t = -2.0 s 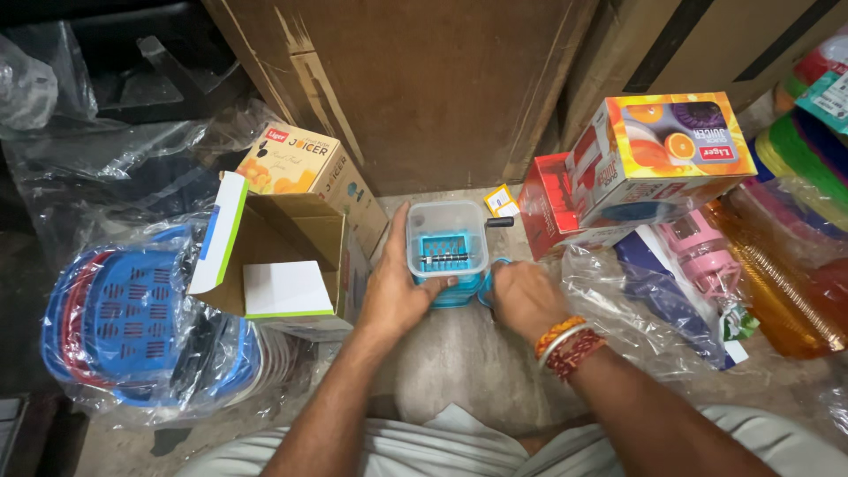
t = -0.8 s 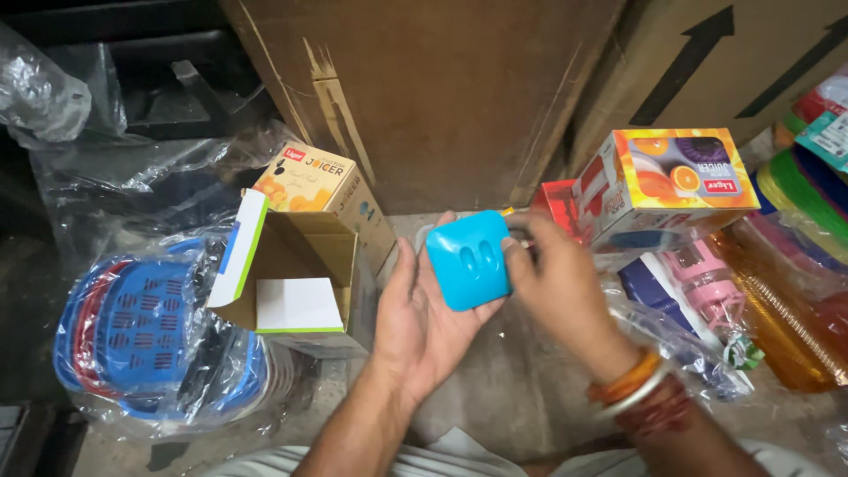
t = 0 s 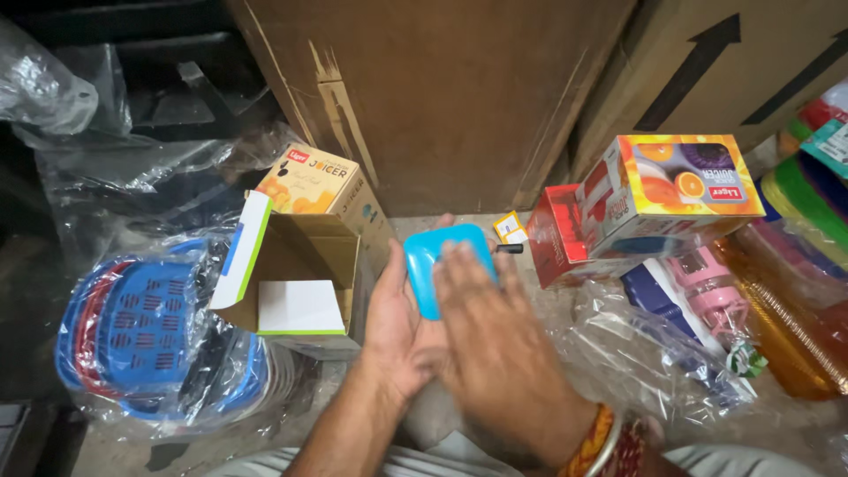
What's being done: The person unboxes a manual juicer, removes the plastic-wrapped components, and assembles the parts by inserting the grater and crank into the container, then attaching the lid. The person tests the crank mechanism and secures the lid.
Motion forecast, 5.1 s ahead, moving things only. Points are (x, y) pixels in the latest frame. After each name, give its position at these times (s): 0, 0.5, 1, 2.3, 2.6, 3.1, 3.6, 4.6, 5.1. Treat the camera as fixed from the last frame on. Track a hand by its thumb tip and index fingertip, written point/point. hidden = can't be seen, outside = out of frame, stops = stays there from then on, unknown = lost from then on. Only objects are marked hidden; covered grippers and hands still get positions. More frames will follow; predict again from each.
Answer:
blue square plastic lid: (448, 269) (438, 272) (446, 272) (448, 282) (445, 268) (430, 264) (444, 276) (464, 304) (470, 302)
left hand: (396, 238)/(462, 221) (384, 244)/(446, 224) (386, 243)/(451, 224) (396, 247)/(459, 231) (390, 248)/(453, 228) (379, 244)/(440, 225) (385, 245)/(443, 228) (436, 262)/(462, 271) (450, 269)/(469, 279)
right hand: (427, 352)/(445, 261) (426, 330)/(448, 259) (434, 330)/(447, 279) (415, 336)/(447, 237) (393, 389)/(399, 280) (404, 375)/(397, 280) (405, 346)/(403, 265) (488, 263)/(475, 259) (496, 263)/(480, 274)

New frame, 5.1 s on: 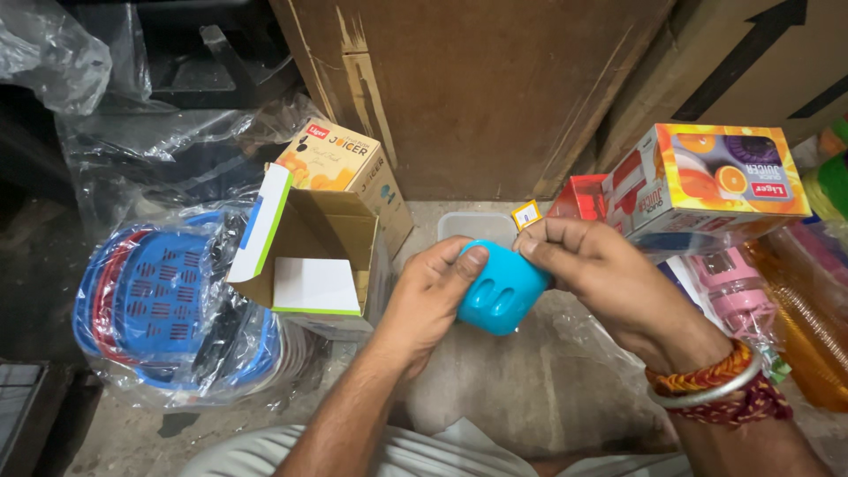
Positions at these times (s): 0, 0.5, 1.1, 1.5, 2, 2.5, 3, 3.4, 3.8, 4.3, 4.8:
blue square plastic lid: (498, 286) (495, 289) (505, 279) (505, 266) (505, 267) (509, 271) (509, 272) (515, 278) (520, 275) (513, 266) (515, 268)
left hand: (480, 251)/(497, 263) (498, 271)/(499, 273) (499, 269)/(500, 267) (509, 274)/(503, 266) (512, 277)/(505, 262) (518, 287)/(515, 271) (519, 287)/(515, 271) (524, 299)/(518, 276) (522, 296)/(517, 273) (518, 291)/(511, 269) (524, 301)/(517, 278)
right hand: (528, 246)/(510, 258) (534, 272)/(536, 255) (556, 227)/(549, 230) (543, 248)/(540, 248) (543, 251)/(538, 252) (542, 254)/(522, 252) (545, 253)/(525, 255) (548, 261)/(529, 263) (550, 253)/(526, 249) (543, 266)/(544, 242) (544, 270)/(547, 261)

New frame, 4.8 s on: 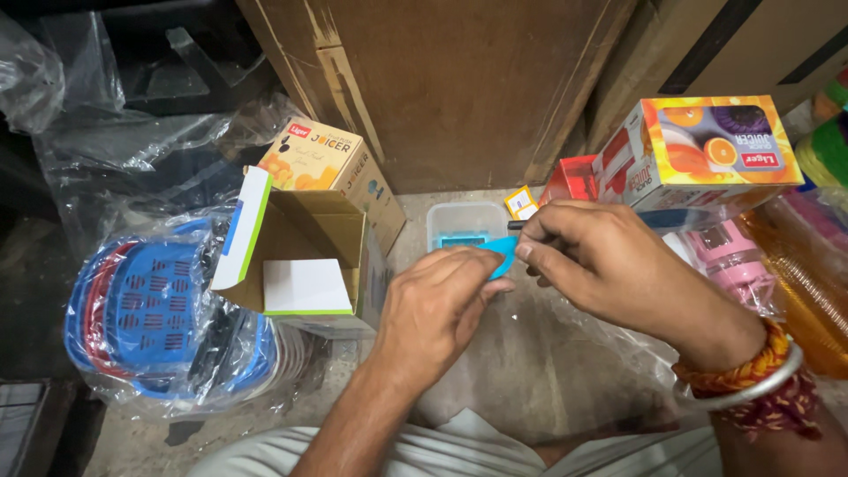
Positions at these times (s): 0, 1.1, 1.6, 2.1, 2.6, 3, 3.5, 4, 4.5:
clear and blue plastic hand-crank grater: (466, 244) (466, 244) (466, 244) (466, 244) (466, 244) (466, 244) (466, 244) (422, 284) (442, 283)
blue square plastic lid: (496, 254) (477, 237) (482, 235) (462, 223) (464, 229) (487, 210) (455, 237) stops
left hand: (506, 288)/(497, 265) (474, 249)/(468, 239) (480, 254)/(474, 238) (449, 230)/(456, 220) (420, 208)/(446, 194) (424, 216)/(420, 188) (406, 235)/(419, 218) (419, 235)/(425, 218) (430, 232)/(417, 204)
right hand: (524, 254)/(528, 245) (546, 205)/(549, 198) (544, 214)/(554, 192) (505, 238)/(505, 192) (482, 283)/(480, 197) (496, 259)/(511, 177) (468, 282)/(470, 209) (465, 286)/(465, 217) (470, 271)/(473, 214)

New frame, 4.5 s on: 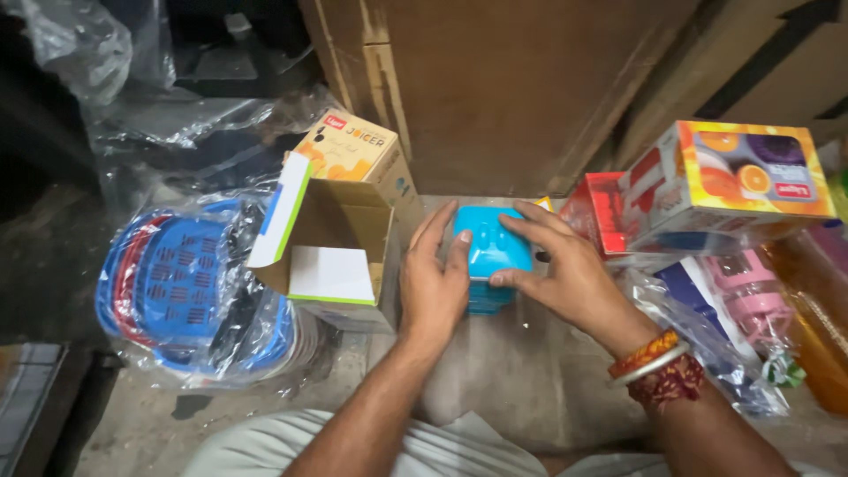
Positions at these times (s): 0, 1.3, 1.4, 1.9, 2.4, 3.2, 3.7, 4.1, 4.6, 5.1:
clear and blue plastic hand-crank grater: (488, 278) (502, 276) (504, 279) (514, 270) (520, 257) (513, 247) (517, 237) (529, 232) (510, 221) (543, 211)
blue square plastic lid: (492, 241) (506, 242) (507, 244) (498, 237) (468, 174) hidden hidden hidden hidden hidden
left hand: (464, 232)/(453, 204) (516, 214)/(519, 202) (516, 216)/(518, 203) (501, 284)/(498, 206) (467, 198)/(450, 176) (519, 255)/(462, 191) (491, 235)/(483, 202) (509, 243)/(472, 207) (488, 235)/(477, 196) (470, 221)/(491, 204)
right hand: (500, 273)/(507, 218) (549, 323)/(549, 313) (554, 307)/(552, 299) (553, 247)/(577, 210) (562, 255)/(526, 233) (522, 269)/(529, 224) (541, 253)/(524, 218) (518, 257)/(552, 208) (553, 221)/(540, 209) (554, 242)/(530, 213)

